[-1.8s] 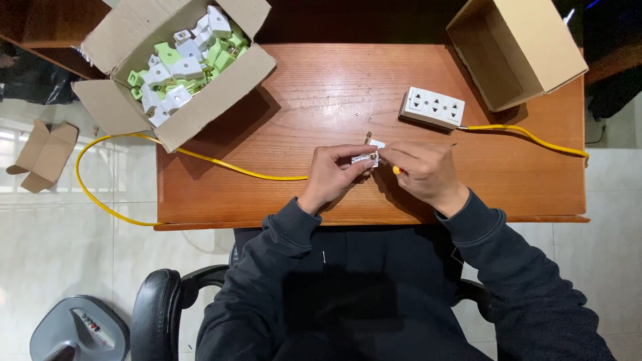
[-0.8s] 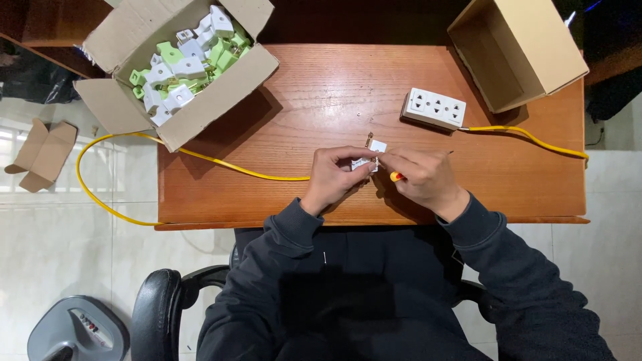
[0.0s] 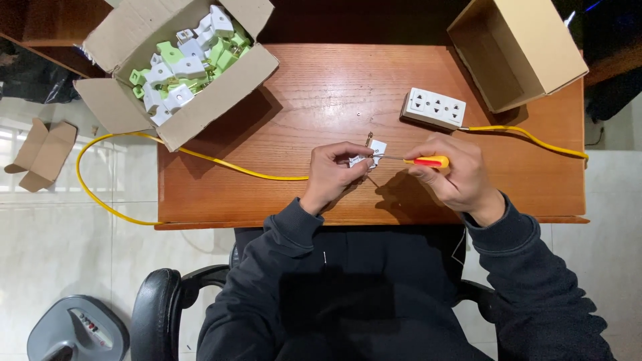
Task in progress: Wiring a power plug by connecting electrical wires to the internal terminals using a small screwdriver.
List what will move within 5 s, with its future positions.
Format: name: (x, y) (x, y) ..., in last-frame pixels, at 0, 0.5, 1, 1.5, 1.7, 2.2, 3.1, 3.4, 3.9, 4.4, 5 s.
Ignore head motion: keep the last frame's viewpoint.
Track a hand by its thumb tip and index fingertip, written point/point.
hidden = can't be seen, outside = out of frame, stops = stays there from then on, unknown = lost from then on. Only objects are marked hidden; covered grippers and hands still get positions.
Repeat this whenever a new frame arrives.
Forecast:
yellow and red screwdriver: (423, 161) (415, 163) (417, 163) (431, 125) (376, 134) (376, 131) (386, 125) (369, 136) (410, 127) (419, 120) (355, 168)
white plug body half: (360, 161) (360, 162) (357, 160) (348, 150) (344, 146) (344, 145) (343, 143) (325, 133) (313, 131) (317, 130) (318, 131)
brass plug prong: (369, 138) (369, 138) (369, 138) (369, 138) (363, 137) (358, 135) hidden hidden hidden hidden (351, 136)
left hand: (372, 164)/(372, 149) (371, 163)/(372, 150) (371, 163)/(371, 149) (358, 149)/(355, 137) (351, 144)/(348, 133) (348, 144)/(346, 131) (347, 142)/(344, 130) (328, 131)/(327, 114) (314, 131)/(313, 112) stops
right hand: (407, 168)/(407, 158) (401, 174)/(418, 159) (404, 170)/(432, 167) (413, 126)/(419, 130) (380, 134)/(374, 132) (375, 137)/(374, 130) (375, 126)/(369, 123) (367, 143)/(359, 136) (366, 159)/(361, 159) (374, 152)/(369, 152) (364, 163)/(356, 163)

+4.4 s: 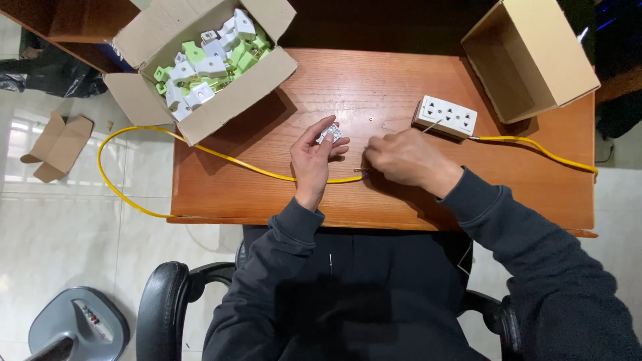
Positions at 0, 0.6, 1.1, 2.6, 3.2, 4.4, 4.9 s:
yellow and red screwdriver: (429, 128) (364, 173) (368, 157) (380, 155) (385, 156) (390, 158) (391, 156)
white plug body half: (329, 133) (330, 134) (336, 134) (349, 152) stops
left hand: (330, 136)/(331, 117) (330, 136)/(328, 114) (334, 137)/(329, 115) (353, 146)/(353, 132) (357, 153)/(355, 134) stops
right hand: (384, 157)/(378, 157) (373, 168)/(365, 167) (372, 166)/(366, 159) (372, 140)/(368, 149) (374, 142)/(364, 148) (375, 145)/(364, 152) (382, 146)/(367, 151)

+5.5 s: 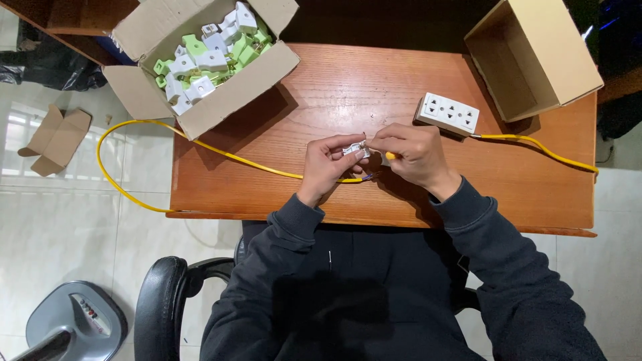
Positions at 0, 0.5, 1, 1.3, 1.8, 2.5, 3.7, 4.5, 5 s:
yellow and red screwdriver: (391, 155) (394, 154) (390, 157) (395, 148) (393, 143) (391, 147) (390, 153) (396, 149) (401, 147)
left hand: (364, 154)/(363, 136) (359, 147)/(360, 137) (358, 143)/(360, 132) (356, 143)/(359, 132) (351, 142)/(357, 131) (351, 142)/(357, 130) (361, 154)/(359, 132) stops
right hand: (382, 141)/(369, 148) (373, 144)/(364, 152) (372, 142)/(367, 153) (367, 141)/(365, 146) (366, 137)/(362, 136) (372, 139)/(364, 143) (379, 139)/(367, 144) (368, 143)/(363, 144) (368, 146)/(366, 144)

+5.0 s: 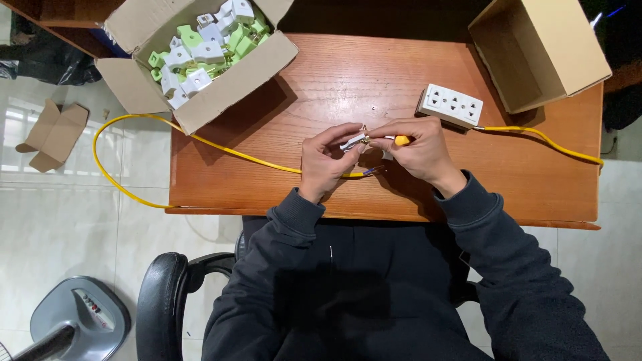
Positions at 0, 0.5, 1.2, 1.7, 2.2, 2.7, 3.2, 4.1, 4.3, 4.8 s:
yellow and red screwdriver: (402, 140) (400, 146) (372, 130) (391, 133) (383, 136) (383, 135) (383, 135) (369, 114) (358, 112) (358, 112)
white plug body half: (352, 142) (349, 150) (343, 136) (346, 134) (348, 137) (346, 138) (345, 139) (338, 130) (341, 133) (344, 138)
white plug cover half: (387, 153) (387, 153) (387, 153) (387, 153) (387, 153) (387, 153) (387, 153) (387, 153) (387, 156) (367, 138)
brass plug prong: (364, 130) (364, 132) (348, 124) (351, 123) (353, 126) (355, 128) (355, 130) (349, 118) (353, 123) hidden
brass plug prong: (366, 142) (365, 143) (360, 136) (358, 134) (354, 138) (357, 138) (359, 138) (354, 123) (358, 127) hidden
left hand: (365, 144)/(360, 121) (369, 149)/(365, 134) (342, 131)/(332, 117) (344, 128)/(336, 115) (349, 133)/(344, 124) (354, 139)/(349, 124) (357, 139)/(351, 124) (347, 132)/(340, 121) (351, 135)/(346, 122) (358, 138)/(353, 124)
right hand: (369, 139)/(367, 138) (366, 143)/(366, 142) (383, 138)/(368, 131) (364, 145)/(359, 135) (355, 134)/(353, 131) (367, 136)/(357, 133) (365, 135)/(356, 130) (390, 129)/(379, 135) (400, 149)/(385, 151) (377, 144)/(373, 131)

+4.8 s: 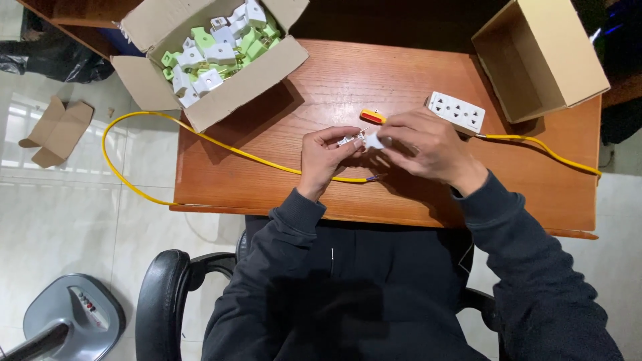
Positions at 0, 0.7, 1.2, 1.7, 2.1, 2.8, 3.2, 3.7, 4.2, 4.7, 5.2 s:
white plug body half: (349, 141) (354, 147) (354, 141) (356, 144) (356, 148) (362, 149) (361, 146) (359, 146) (364, 140) (363, 138) (353, 138)
white plug cover half: (373, 141) (354, 144) (355, 138) (357, 141) (355, 146) (361, 146) (360, 143) (359, 144) (364, 137) (362, 136) (353, 136)
left hand: (363, 143)/(358, 129) (366, 159)/(362, 133) (359, 139)/(359, 117) (362, 145)/(360, 124) (360, 144)/(362, 128) (364, 165)/(364, 133) (365, 161)/(361, 132) (362, 147)/(363, 125) (362, 149)/(359, 124) (364, 147)/(368, 136) (353, 143)/(355, 135)
right hand: (382, 148)/(378, 136) (370, 147)/(360, 141) (364, 140)/(360, 135) (363, 137)/(360, 131) (364, 141)/(360, 138) (371, 148)/(362, 136) (368, 145)/(359, 132) (367, 146)/(359, 139) (360, 144)/(357, 107) (359, 145)/(369, 120) (383, 113)/(384, 100)

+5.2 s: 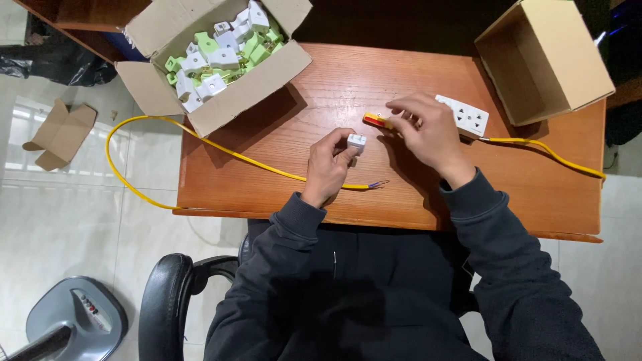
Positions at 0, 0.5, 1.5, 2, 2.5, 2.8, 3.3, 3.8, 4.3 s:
yellow and red screwdriver: (378, 120) (390, 106) (380, 121) (383, 123) (394, 123) (413, 118) (400, 149) (374, 149) (390, 144)
left hand: (355, 146)/(358, 139) (350, 139)/(355, 132) (355, 140)/(356, 130) (354, 140)/(352, 126) (356, 141)/(358, 135) (361, 146)/(357, 141) (361, 151)/(356, 135) (359, 144)/(350, 140) (359, 145)/(347, 142)
right hand: (386, 117)/(387, 104) (392, 121)/(389, 105) (375, 131)/(382, 128) (360, 130)/(362, 135) (369, 128)/(363, 130) (393, 109)/(387, 127) (390, 151)/(395, 144) (384, 158)/(376, 153) (373, 156)/(391, 135)

